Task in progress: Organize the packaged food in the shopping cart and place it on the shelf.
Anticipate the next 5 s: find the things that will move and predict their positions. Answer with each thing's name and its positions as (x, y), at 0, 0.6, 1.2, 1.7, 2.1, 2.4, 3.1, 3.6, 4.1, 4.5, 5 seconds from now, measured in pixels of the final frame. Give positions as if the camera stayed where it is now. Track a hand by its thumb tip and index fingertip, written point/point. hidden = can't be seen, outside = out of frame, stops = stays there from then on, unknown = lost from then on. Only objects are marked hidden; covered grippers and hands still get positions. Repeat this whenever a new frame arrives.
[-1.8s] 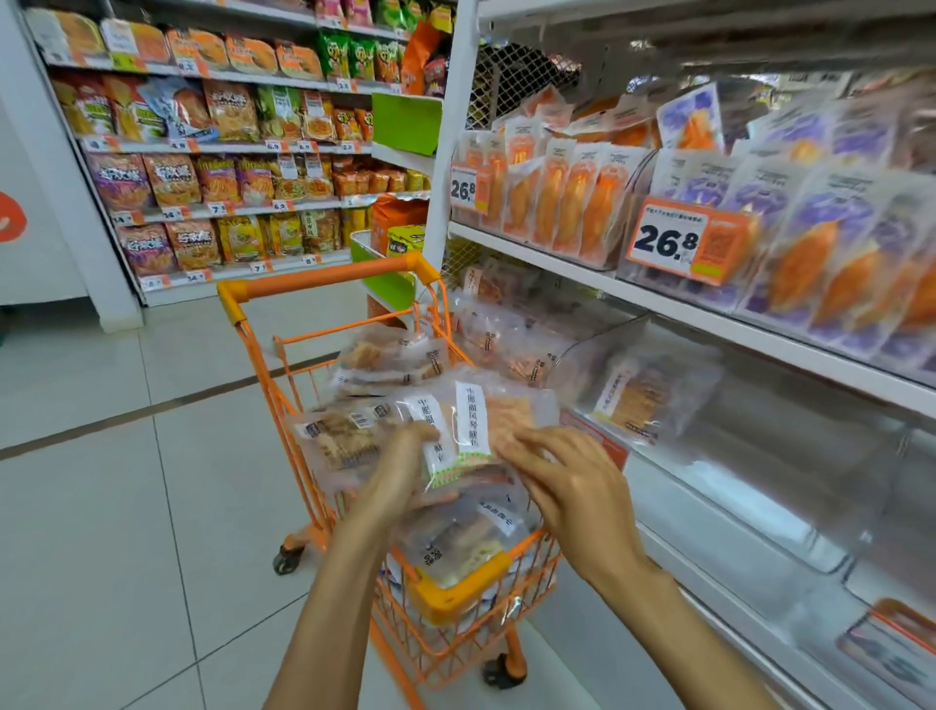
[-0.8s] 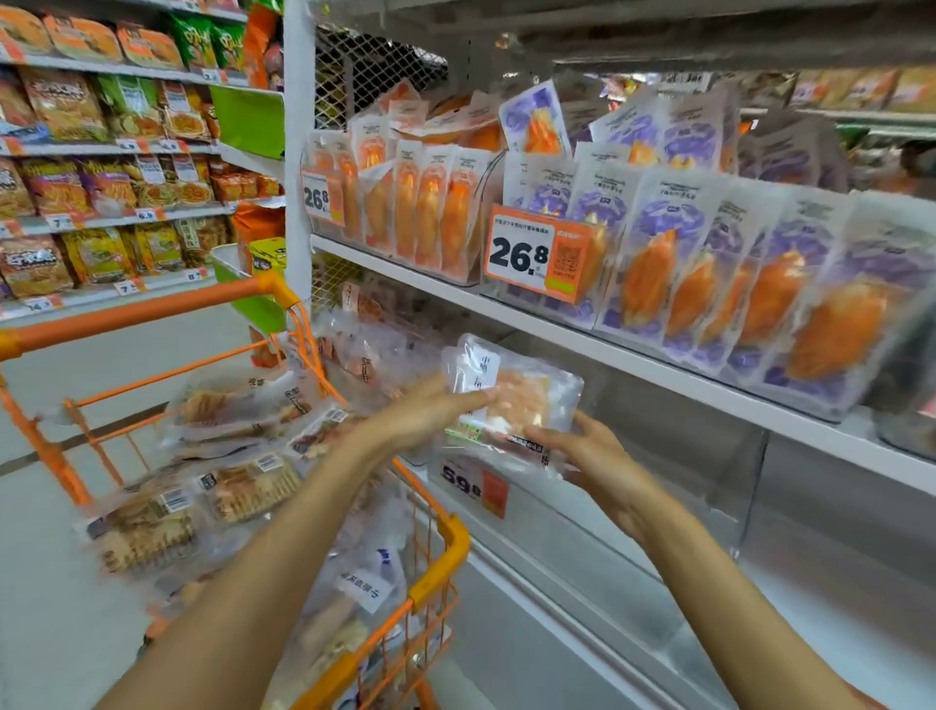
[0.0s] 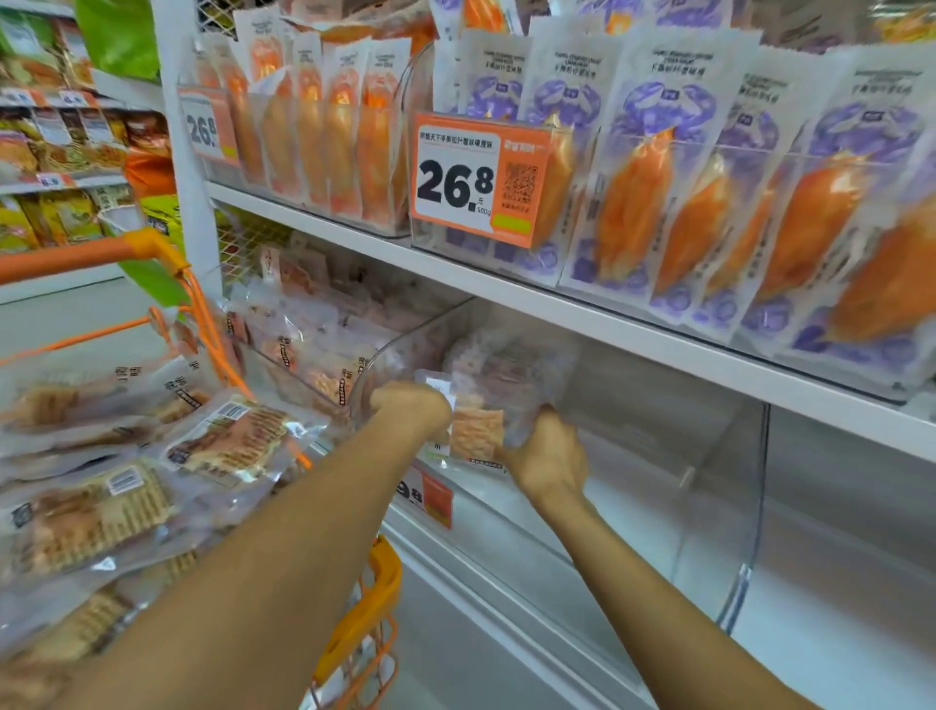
clear squid snack packet: (97, 517) (97, 517) (97, 517) (97, 517) (97, 517) (97, 517) (131, 553) (278, 511) (317, 518) (312, 532) (341, 438)
clear squid snack packet: outside outside outside outside outside outside outside outside (152, 585) (264, 557) (176, 547)
left hand: (453, 409)/(414, 399) (476, 397)/(449, 439) (481, 394)/(456, 422) (458, 408)/(444, 420) (450, 425)/(469, 440) (263, 478)/(316, 440) (33, 617)/(49, 549) outside (60, 653)/(113, 623) (199, 708)/(255, 632) (121, 559)/(115, 493)
right hand: (498, 447)/(532, 428) (500, 423)/(518, 431) (530, 425)/(527, 438) (499, 433)/(517, 430) (512, 436)/(537, 439) (467, 479)/(446, 479) (159, 579)/(125, 535) (286, 535)/(257, 560) (308, 547)/(279, 542) (282, 538)/(270, 526) (322, 466)/(310, 468)

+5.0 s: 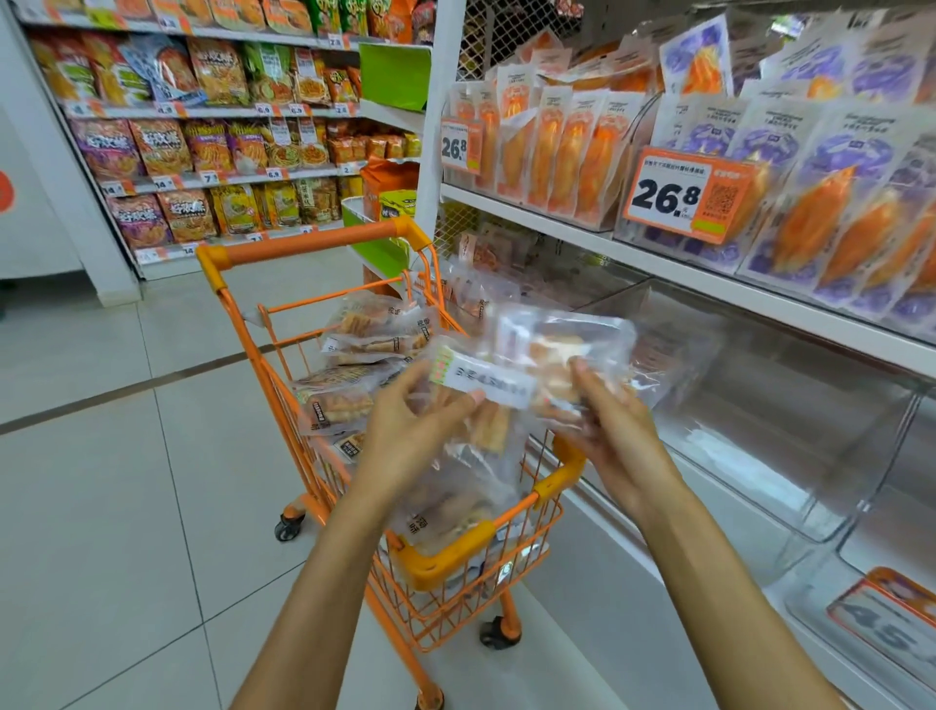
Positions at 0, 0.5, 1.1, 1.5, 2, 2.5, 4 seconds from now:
clear squid snack packet: (563, 359) (509, 385) (385, 359) (326, 361) (361, 371) hidden hidden
clear squid snack packet: (477, 400) (502, 385) (386, 362) (328, 364) (362, 374) hidden hidden
clear squid snack packet: (466, 360) (466, 360) (466, 360) (451, 372) (523, 404) (490, 418) (605, 389)
left hand: (478, 388)/(460, 361) (450, 374)/(473, 374) (373, 338)/(360, 343) (290, 364)/(295, 356) (329, 366)/(334, 363) (428, 380)/(456, 385) (576, 377)/(583, 339)
right hand: (570, 364)/(555, 368) (533, 369)/(535, 364) (479, 364)/(499, 334) (446, 412)/(438, 362) (561, 382)/(543, 370) (529, 374)/(531, 362) (611, 416)/(640, 385)

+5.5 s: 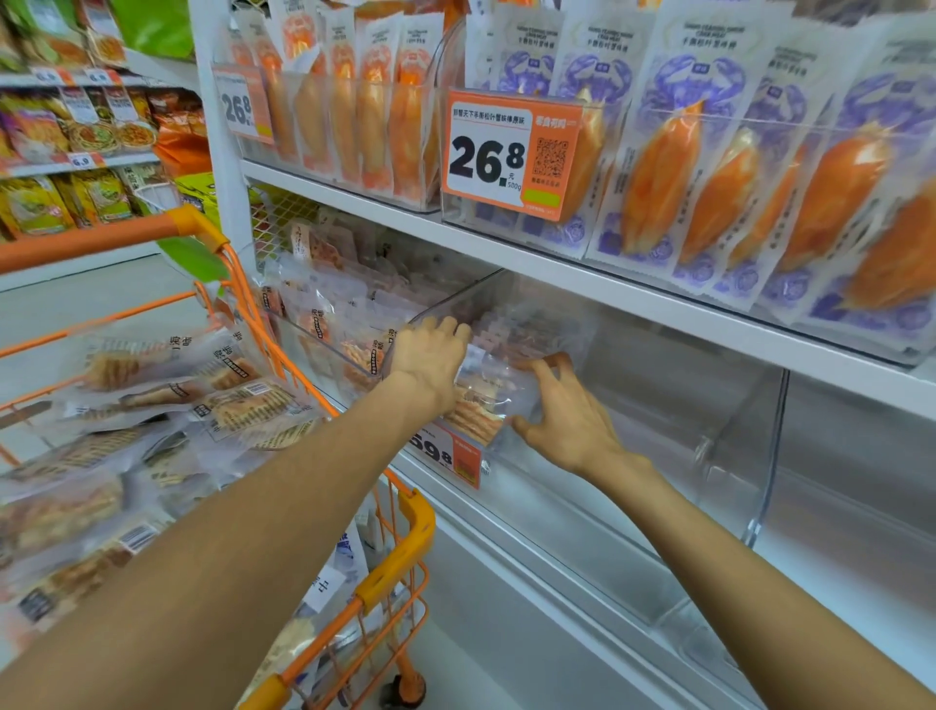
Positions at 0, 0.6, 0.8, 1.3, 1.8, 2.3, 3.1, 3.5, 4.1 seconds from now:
clear squid snack packet: hidden hidden (106, 588) (85, 605) (217, 502) outside (76, 463) (160, 465) outside
clear squid snack packet: (252, 411) (252, 411) (252, 411) (252, 411) (240, 415) (228, 419) (305, 465) (199, 449) outside
left hand: (448, 386)/(455, 329) (246, 483)/(280, 451) (57, 575)/(104, 526) outside/(54, 499) (137, 489)/(159, 477) outside (13, 458)/(38, 422) (152, 449)/(146, 415) outside
right hand: (508, 414)/(517, 362) (412, 504)/(377, 511) (277, 594)/(256, 570) (146, 628)/(107, 576) (293, 487)/(281, 490) (227, 470)/(233, 380) (336, 432)/(297, 449) (215, 457)/(235, 406) (226, 509)/(229, 452)

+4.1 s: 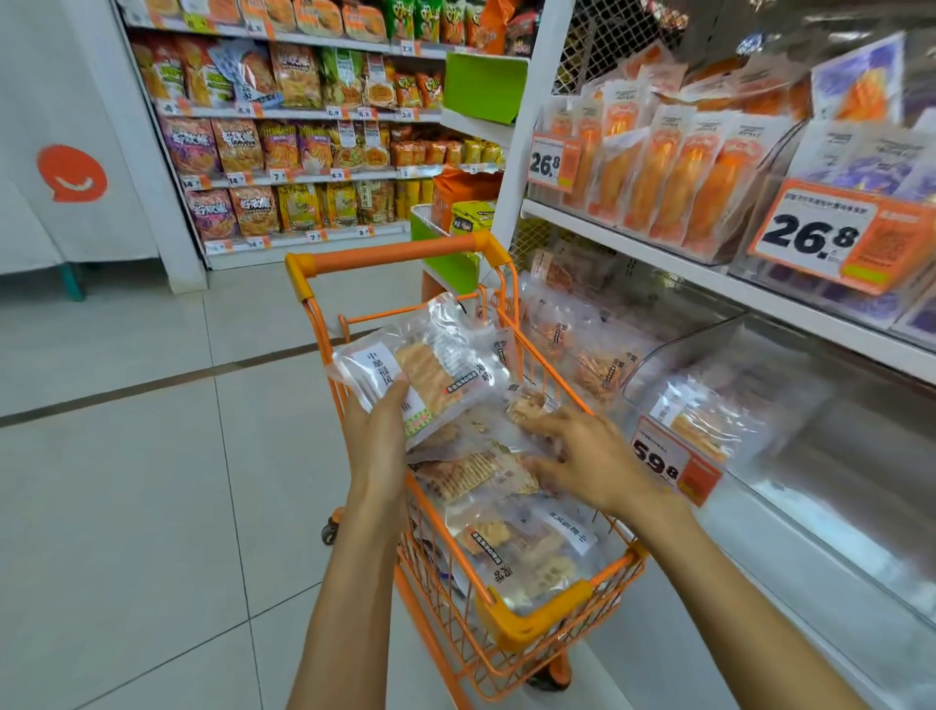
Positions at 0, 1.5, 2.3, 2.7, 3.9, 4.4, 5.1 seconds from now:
clear squid snack packet: (424, 373) (690, 402) (695, 403) (694, 415) (691, 423) (686, 419) (695, 412)
left hand: (404, 377)/(398, 364) (699, 371)/(675, 358) (688, 403)/(693, 341) (675, 405)/(707, 362) (683, 403)/(673, 392) (674, 406)/(675, 384) (533, 440)/(545, 432)
right hand: (522, 458)/(519, 418) (719, 406)/(715, 379) (723, 421)/(748, 388) (708, 447)/(709, 402) (714, 427)/(701, 416) (711, 430)/(704, 426) (637, 468)/(616, 456)

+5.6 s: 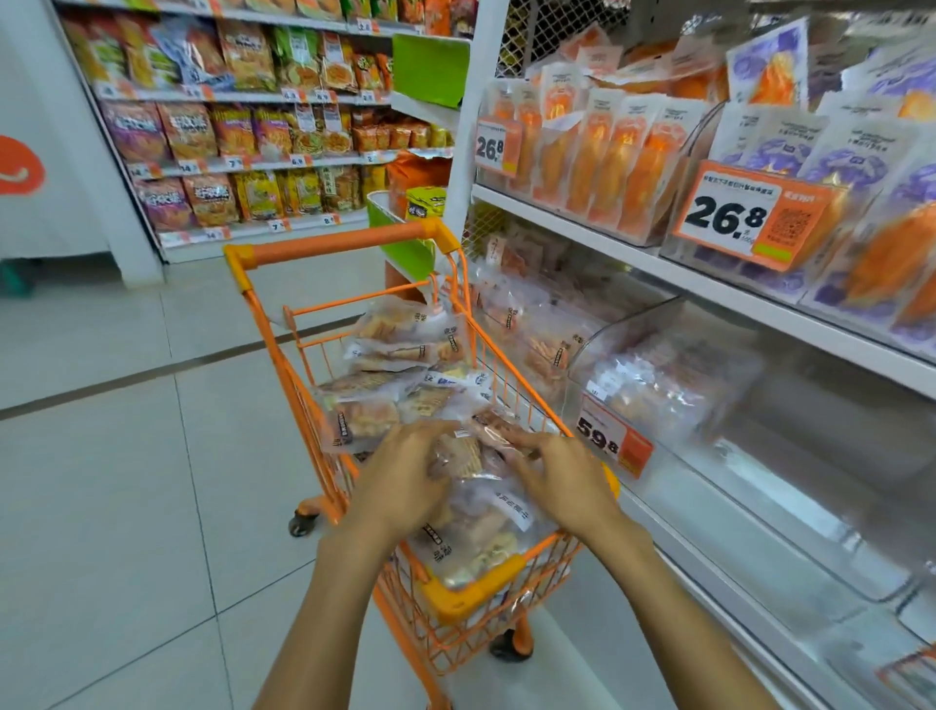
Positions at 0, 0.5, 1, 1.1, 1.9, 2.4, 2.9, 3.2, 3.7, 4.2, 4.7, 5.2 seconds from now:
clear squid snack packet: (465, 454) (514, 443) (347, 379) (322, 367) (400, 400) (429, 430) (388, 395) (338, 377) (365, 377) (387, 374) (458, 407) hidden
clear squid snack packet: hidden hidden hidden (402, 429) (528, 397) (447, 426) (391, 388) (341, 371) (368, 372) (390, 370) (461, 404) hidden
clear squid snack packet: hidden hidden hidden hidden hidden hidden (405, 454) (405, 454) (465, 464) (532, 425) (535, 399) (576, 406)
left hand: (450, 463)/(459, 413) (486, 413)/(488, 421) (340, 379)/(328, 367) (314, 375)/(304, 361) (373, 395)/(385, 390) (388, 384)/(427, 416) (369, 381)/(381, 389) (312, 366)/(314, 365) (332, 373)/(350, 369) (361, 372)/(385, 376) (445, 392)/(470, 393) (565, 389)/(530, 382)
right hand: (508, 445)/(498, 422) (555, 417)/(535, 422) (417, 442)/(415, 406) (386, 472)/(374, 418) (586, 372)/(561, 376) (514, 450)/(488, 456) (496, 395)/(476, 359) (419, 510)/(398, 431) (496, 489)/(472, 478) (568, 406)/(548, 413) (561, 395)/(551, 400) (574, 414)/(591, 393)

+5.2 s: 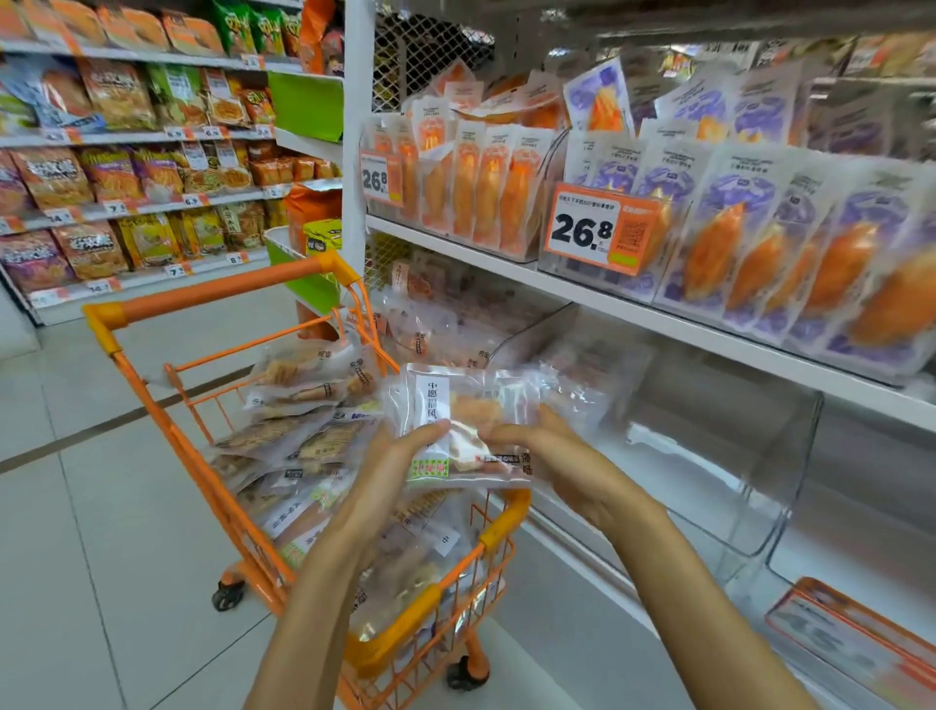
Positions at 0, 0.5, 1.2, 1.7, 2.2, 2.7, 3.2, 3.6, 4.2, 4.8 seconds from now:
clear squid snack packet: (471, 425) (657, 403) (693, 401) (681, 400) (683, 407) stops
left hand: (459, 409)/(437, 405) (641, 408)/(623, 379) (673, 397)/(675, 396) (651, 395)/(662, 395) (655, 395)/(674, 398) (659, 394)/(676, 403) (656, 394)/(667, 399) (653, 395)/(669, 404) (556, 443)/(569, 439) (372, 526)/(393, 476)
right hand: (473, 432)/(492, 407) (661, 421)/(674, 402) (708, 398)/(742, 408) (692, 405)/(724, 403) (696, 416)/(711, 416) (697, 403)/(739, 412) (724, 425)/(766, 427) (685, 401)/(682, 416) (635, 430)/(618, 424) (438, 538)/(404, 470)

